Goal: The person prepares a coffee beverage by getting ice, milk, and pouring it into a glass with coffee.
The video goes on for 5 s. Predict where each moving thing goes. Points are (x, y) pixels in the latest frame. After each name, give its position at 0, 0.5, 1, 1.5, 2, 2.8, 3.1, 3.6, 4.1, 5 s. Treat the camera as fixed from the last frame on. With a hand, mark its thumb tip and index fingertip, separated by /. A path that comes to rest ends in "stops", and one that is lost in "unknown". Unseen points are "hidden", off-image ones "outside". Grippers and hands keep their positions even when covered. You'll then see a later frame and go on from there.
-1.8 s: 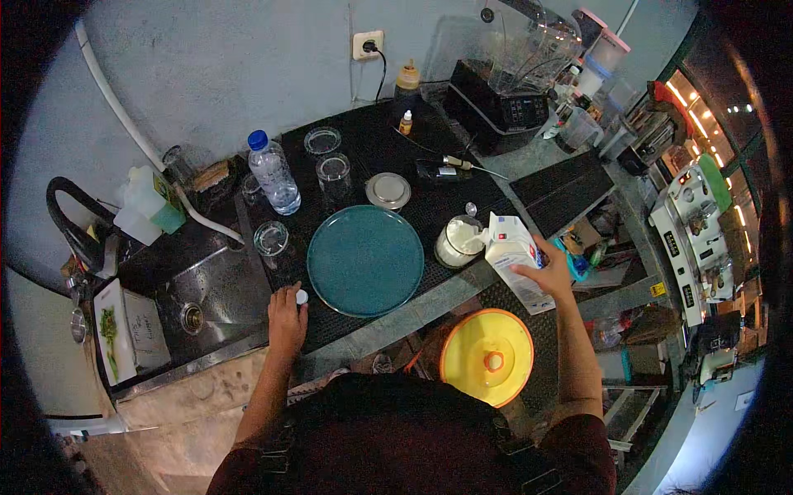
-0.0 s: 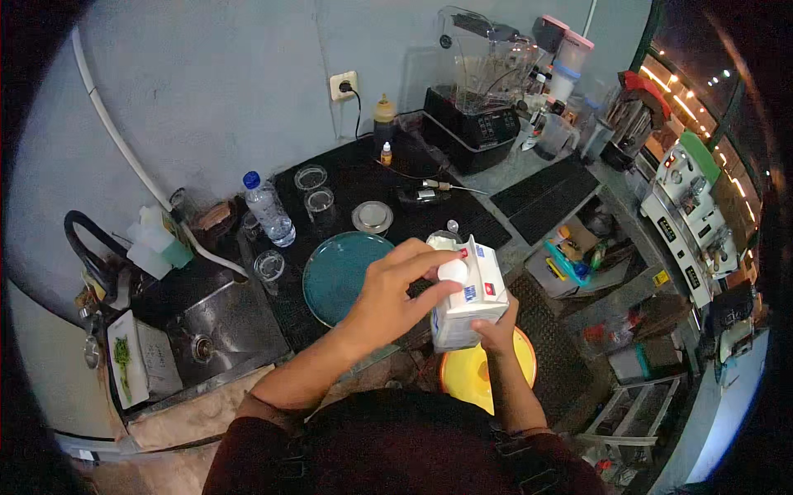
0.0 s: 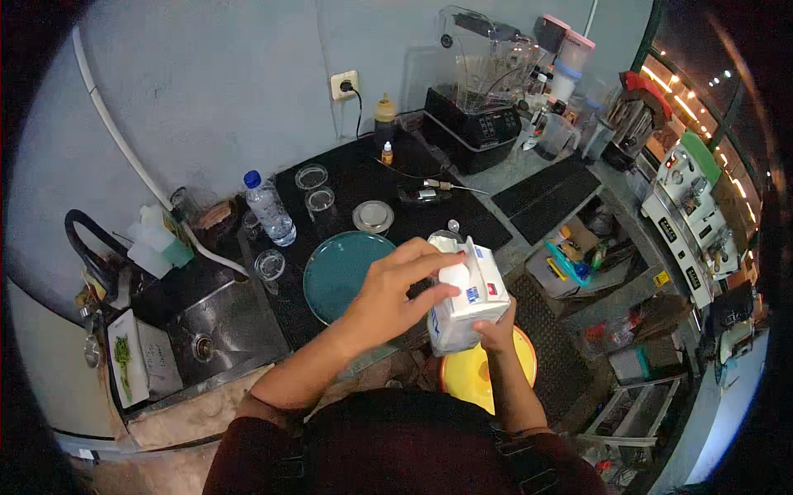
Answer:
white milk carton: (467, 299) (445, 335) (294, 339) (283, 312) (286, 317) (285, 317) (285, 317) (285, 317) (285, 317) hidden
white carton screw cap: (454, 275) (346, 314) (256, 341) (247, 304) (251, 314) (248, 315) (248, 315) hidden hidden hidden
glass mug of iced milk: (445, 241) (445, 241) (445, 241) (445, 241) (445, 241) (462, 279) (560, 362) (666, 415) (693, 361) (699, 261)
left hand: (449, 292)/(459, 261) (428, 345)/(447, 307) (311, 377)/(258, 309) (288, 325)/(247, 285) (291, 339)/(247, 288) (257, 390)/(201, 350) (439, 415)/(437, 380) (623, 436)/(646, 382) (664, 381)/(675, 341) (685, 283)/(685, 252)
right hand: (468, 325)/(473, 276) (464, 338)/(417, 302) (308, 376)/(313, 307) (429, 352)/(444, 328) (445, 283)/(482, 253) (444, 297)/(479, 265) (521, 374)/(557, 330) (632, 429)/(657, 392) (669, 373)/(683, 351) (696, 268)/(701, 271)

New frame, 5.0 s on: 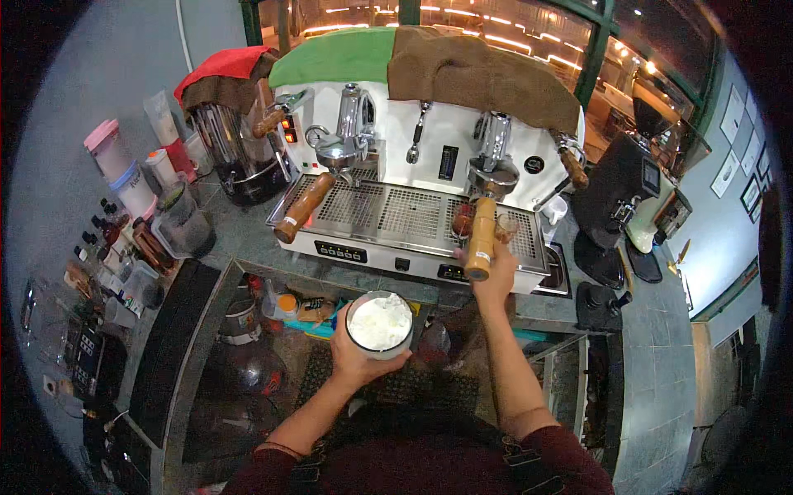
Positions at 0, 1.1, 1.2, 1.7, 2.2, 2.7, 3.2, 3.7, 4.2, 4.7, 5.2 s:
glass mug of iced milk: (379, 325) (345, 285) (346, 287) (355, 289) (355, 290) (351, 287) (355, 283) (363, 280) (360, 282) (374, 297) (450, 361)
espresso shot glass: (463, 223) (408, 282) (399, 284) (371, 281) (347, 266) (334, 267) (339, 259) (357, 249) (448, 233) (465, 222) hidden
left hand: (406, 352)/(363, 300) (363, 321)/(346, 265) (363, 322)/(347, 268) (369, 326)/(358, 267) (371, 329)/(360, 266) (367, 325)/(358, 263) (370, 321)/(362, 260) (376, 317)/(369, 258) (372, 319)/(363, 263) (378, 339)/(377, 280) (439, 395)/(456, 336)
right hand: (460, 256)/(484, 243) (400, 302)/(422, 281) (396, 307)/(414, 281) (396, 295)/(399, 273) (385, 270)/(366, 252) (368, 267)/(351, 251) (378, 260)/(360, 240) (391, 256)/(376, 235) (438, 241)/(462, 239) (447, 229)/(482, 228) (502, 437)/(508, 436)

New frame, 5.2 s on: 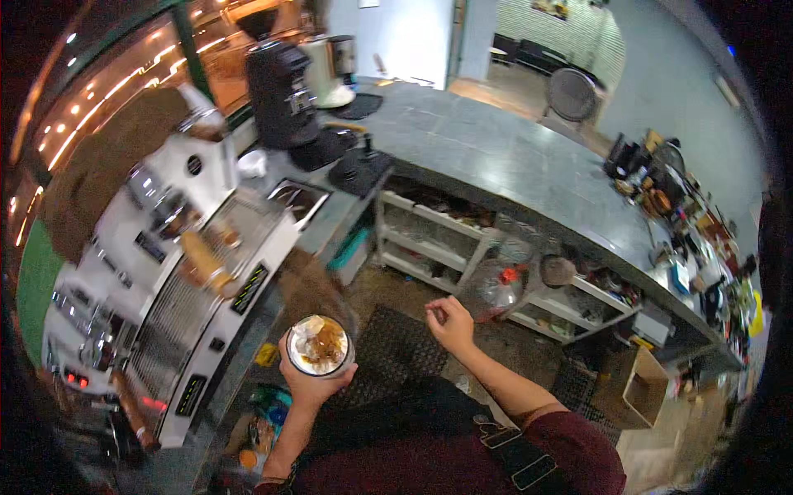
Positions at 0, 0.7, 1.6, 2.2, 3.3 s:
glass mug of iced milk: (318, 346) (568, 229) (613, 200) (615, 200) (619, 194)
brown wooden coaster: hidden (679, 182) (667, 191) (669, 215) (658, 225)
left hand: (355, 366)/(300, 328) (579, 256)/(563, 212) (621, 220)/(610, 189) (622, 218)/(611, 187) (626, 212)/(616, 183)
right hand: (431, 313)/(432, 307) (592, 286)/(593, 283) (653, 202)/(673, 203) (659, 221)/(674, 221) (652, 204)/(663, 208)

